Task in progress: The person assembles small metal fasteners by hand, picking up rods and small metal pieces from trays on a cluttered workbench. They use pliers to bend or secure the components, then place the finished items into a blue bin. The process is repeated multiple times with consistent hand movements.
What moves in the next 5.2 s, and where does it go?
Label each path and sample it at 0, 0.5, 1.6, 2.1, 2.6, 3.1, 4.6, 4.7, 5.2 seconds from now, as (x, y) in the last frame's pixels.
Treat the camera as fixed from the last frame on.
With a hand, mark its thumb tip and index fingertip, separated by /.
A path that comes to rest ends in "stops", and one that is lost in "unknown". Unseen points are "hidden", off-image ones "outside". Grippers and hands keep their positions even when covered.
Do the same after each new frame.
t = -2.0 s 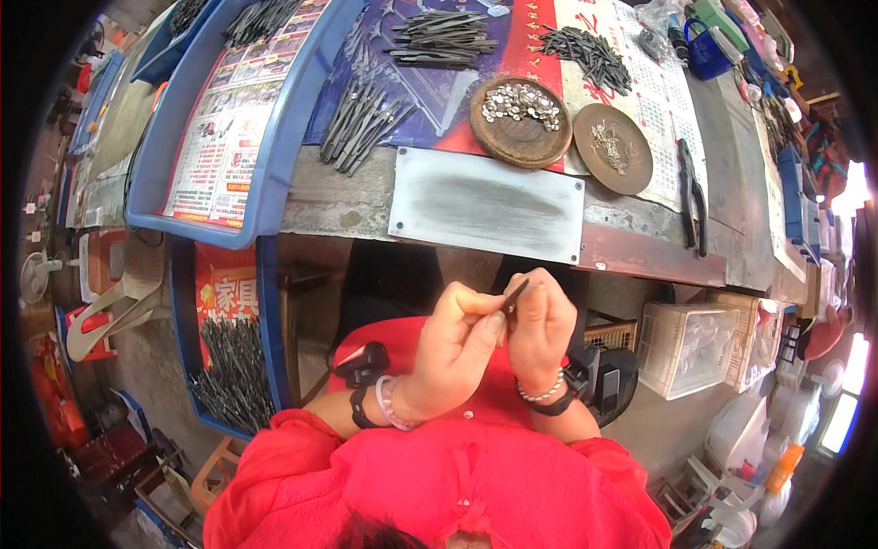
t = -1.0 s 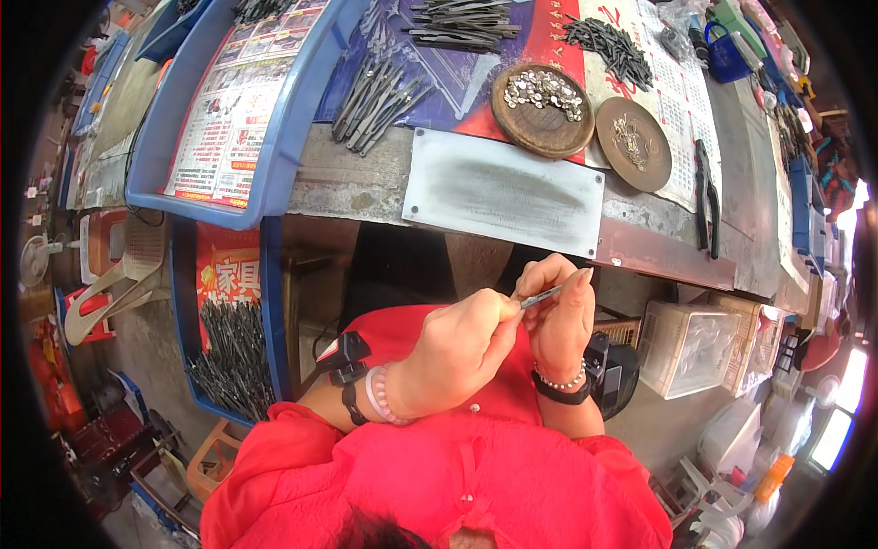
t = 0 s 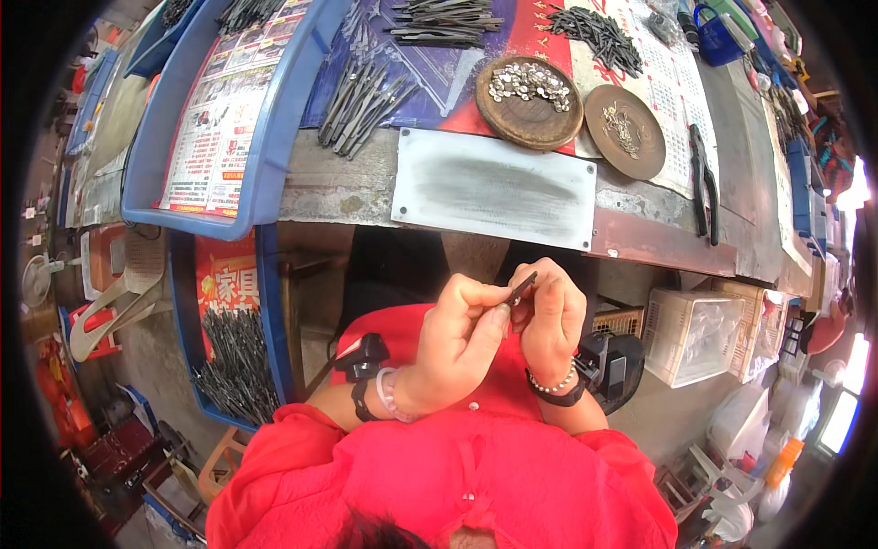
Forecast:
left hand: (499, 312)/(502, 295) (497, 309)/(495, 297) (489, 309)/(489, 295) (488, 312)/(487, 299) (485, 316)/(485, 294) (482, 316)/(483, 298) (426, 54)/(430, 37) (427, 54)/(430, 38) (465, 47)/(456, 46)
right hand: (530, 280)/(518, 295) (511, 283)/(512, 296) (500, 294)/(508, 290) (495, 297)/(502, 294) (492, 308)/(511, 300) (491, 302)/(505, 297) (491, 303)/(492, 301) (491, 303)/(493, 301) (617, 262)/(621, 262)

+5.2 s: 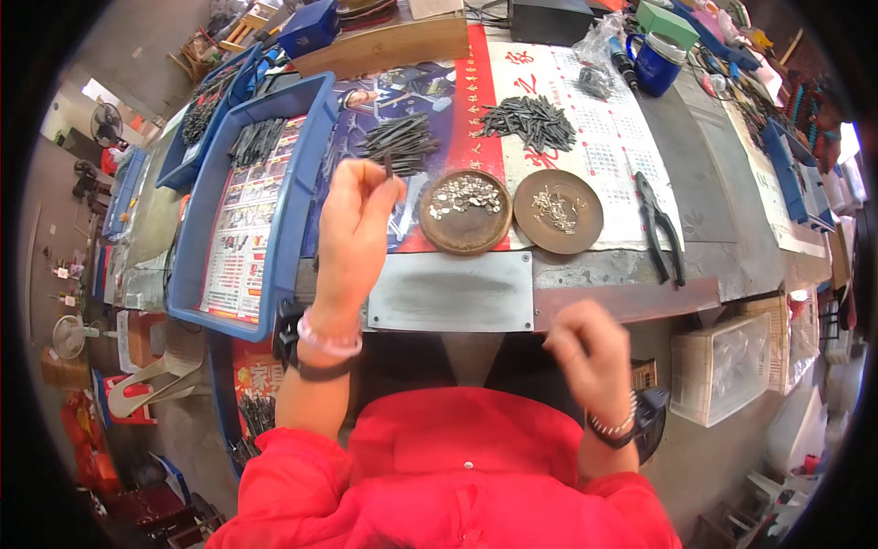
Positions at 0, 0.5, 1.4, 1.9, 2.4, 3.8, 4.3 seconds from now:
long dark metal rod: (388, 167) (464, 362) (468, 365) (461, 362) (452, 363) (461, 378) (445, 378)
tiny metal pin: hidden hidden (577, 202) (500, 330) (463, 342) hidden hidden
left hand: (392, 189)/(386, 189) (445, 372)/(460, 356) (450, 376)/(474, 366) (449, 361)/(465, 369) (439, 357)/(454, 364) (454, 376)/(468, 362) (436, 383)/(448, 378)
right hand: (555, 334)/(560, 333) (564, 204)/(567, 201) (583, 189)/(580, 183) (510, 308)/(506, 297) (474, 343)/(471, 338) (464, 379)/(450, 358) (496, 304)/(489, 296)

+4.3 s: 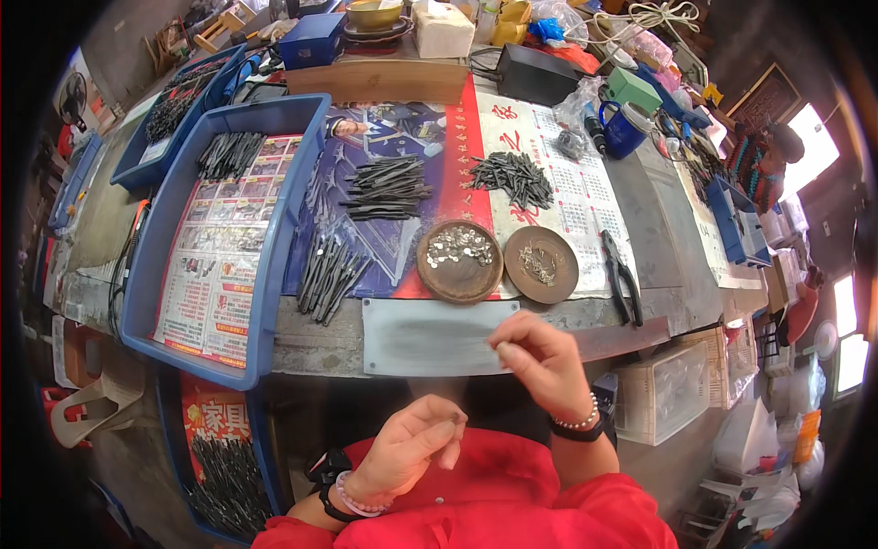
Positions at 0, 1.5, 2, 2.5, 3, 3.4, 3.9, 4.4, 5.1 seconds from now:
long dark metal rod: (454, 420) (446, 414) (447, 418) (464, 426) (470, 427) (471, 424) (471, 426) (471, 430) (481, 435)
short dark metal piece: hidden hidden (540, 225) (491, 379) (500, 400) (494, 404) (480, 415) (481, 421) (500, 425)
left hand: (448, 425)/(456, 419) (437, 422)/(450, 413) (438, 424)/(449, 418) (457, 431)/(469, 424) (465, 432)/(474, 427) (466, 428)/(472, 425) (465, 428)/(473, 423) (467, 434)/(470, 429) (480, 443)/(488, 433)
right hand: (501, 350)/(494, 342) (522, 201)/(520, 198) (544, 223)/(544, 219) (499, 381)/(497, 370) (498, 404)/(484, 392) (503, 392)/(485, 398) (489, 399)/(473, 407) (482, 415)/(475, 418) (503, 418)/(504, 422)

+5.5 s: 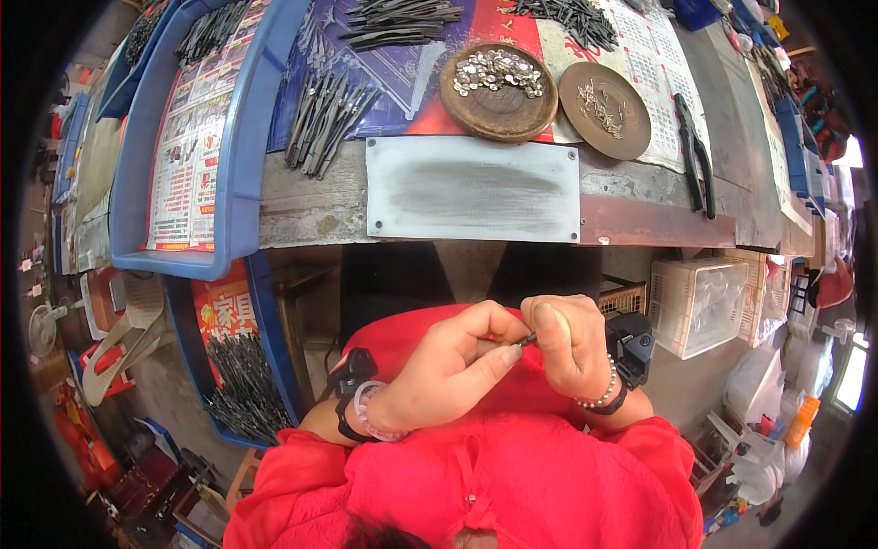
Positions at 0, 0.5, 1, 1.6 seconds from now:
long dark metal rod: (520, 343) (471, 292) (313, 245) (355, 167)
short dark metal piece: (531, 338) (483, 279) (310, 233) (361, 154)
black pliers: (693, 154) (692, 149) (715, 151) (546, 150)
left hand: (511, 355)/(526, 342) (460, 312)/(465, 291) (315, 252)/(316, 238) (355, 173)/(356, 161)
right hand: (529, 315)/(540, 332) (689, 184)/(702, 174) (717, 167)/(712, 168) (496, 238)/(483, 212)

